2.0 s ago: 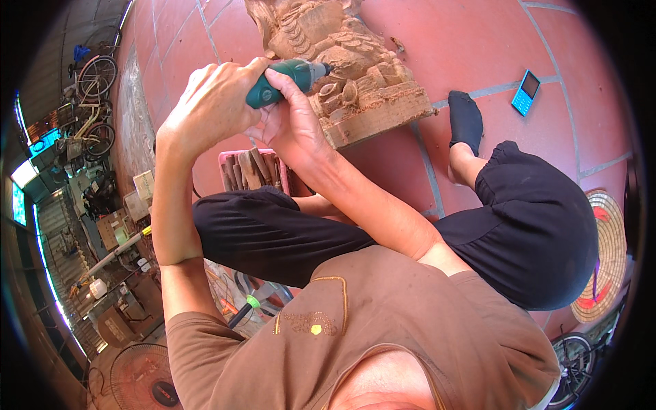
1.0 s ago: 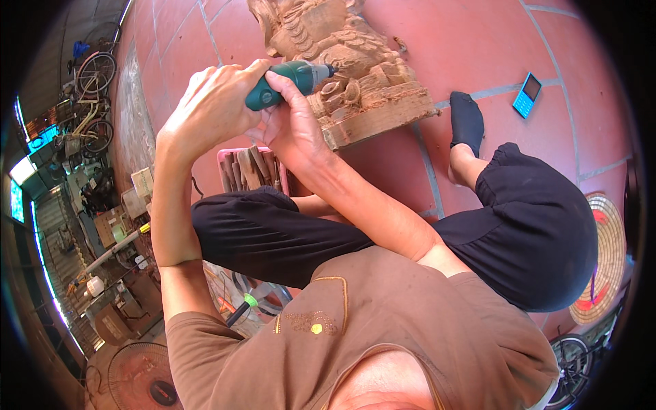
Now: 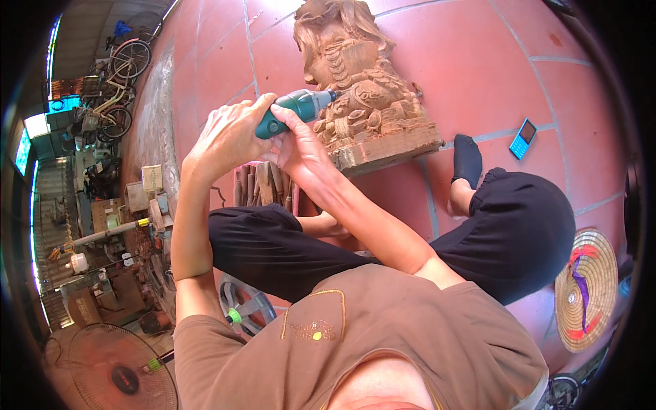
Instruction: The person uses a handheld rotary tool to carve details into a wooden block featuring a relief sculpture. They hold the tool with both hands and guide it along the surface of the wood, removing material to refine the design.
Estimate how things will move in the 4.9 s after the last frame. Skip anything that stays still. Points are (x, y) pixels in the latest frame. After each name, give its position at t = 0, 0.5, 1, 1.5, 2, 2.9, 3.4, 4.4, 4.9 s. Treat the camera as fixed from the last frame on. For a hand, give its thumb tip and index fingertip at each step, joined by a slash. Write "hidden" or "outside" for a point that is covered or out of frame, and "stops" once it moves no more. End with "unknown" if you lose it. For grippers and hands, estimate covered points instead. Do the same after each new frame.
green and grey rotary tool: (293, 111) (277, 124) (264, 94) (287, 76) (290, 75) (297, 74) (296, 76) (289, 78) (287, 78)
left hand: (268, 139)/(270, 100) (269, 163)/(252, 120) (247, 126)/(246, 93) (269, 107)/(273, 66) (275, 101)/(276, 66) (283, 100)/(282, 64) (280, 101)/(281, 68) (274, 103)/(274, 70) (273, 103)/(273, 69)
right hand: (276, 107)/(269, 107) (257, 128)/(256, 132) (252, 93)/(248, 100) (276, 75)/(273, 80) (280, 72)/(275, 80) (288, 72)/(282, 79) (287, 74)/(281, 80) (280, 78)/(274, 83) (279, 77)/(273, 83)

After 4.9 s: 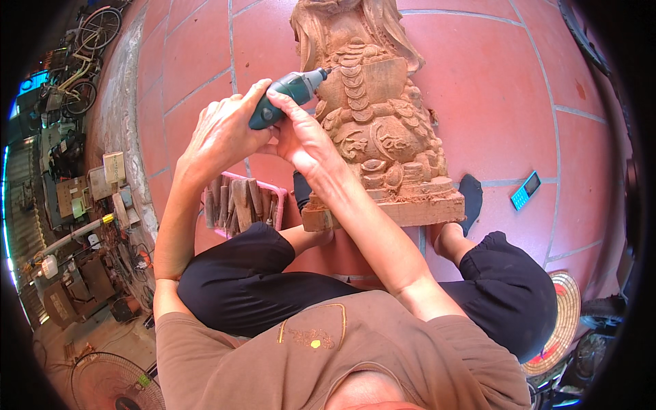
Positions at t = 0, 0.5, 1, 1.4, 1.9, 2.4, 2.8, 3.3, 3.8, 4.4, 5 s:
green and grey rotary tool: (285, 95) (291, 97) (297, 101) (303, 96) (305, 96) (295, 102) (300, 102) (297, 106) (288, 108) stops
left hand: (263, 132)/(265, 80) (267, 136)/(269, 82) (273, 138)/(278, 83) (280, 136)/(281, 79) (280, 133)/(283, 79) (271, 139)/(276, 84) (274, 140)/(279, 85) (272, 141)/(277, 88) (264, 143)/(270, 92) (260, 142)/(264, 89) (270, 141)/(267, 91)
right hand: (273, 94)/(263, 97) (276, 96)/(266, 99) (284, 100)/(272, 101) (291, 95)/(279, 95) (293, 93)/(280, 94) (282, 101)/(272, 100) (286, 101)/(275, 101) (284, 105)/(273, 104) (276, 107)/(264, 109) (269, 105)/(260, 108) (275, 104)/(267, 105)

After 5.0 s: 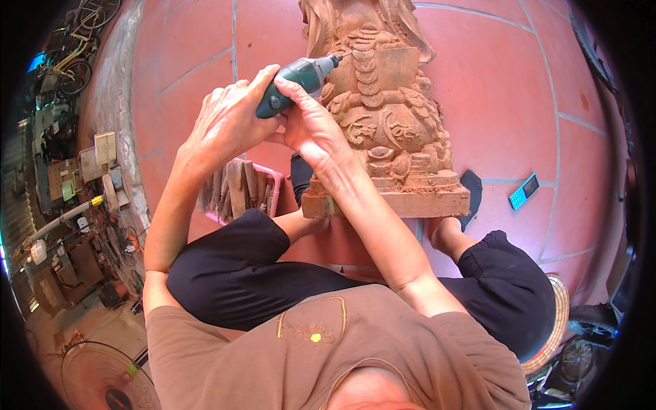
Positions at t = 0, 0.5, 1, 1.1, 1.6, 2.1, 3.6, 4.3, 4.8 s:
green and grey rotary tool: (294, 82) (294, 86) (294, 89) (293, 87) (295, 88) (297, 92) (298, 97) (299, 102) (298, 107)
left hand: (273, 121)/(274, 67) (270, 123)/(272, 71) (271, 124)/(275, 72) (271, 123)/(273, 71) (272, 121)/(276, 72) (274, 128)/(277, 75) (277, 129)/(277, 80) (278, 132)/(277, 90) (276, 137)/(276, 93)

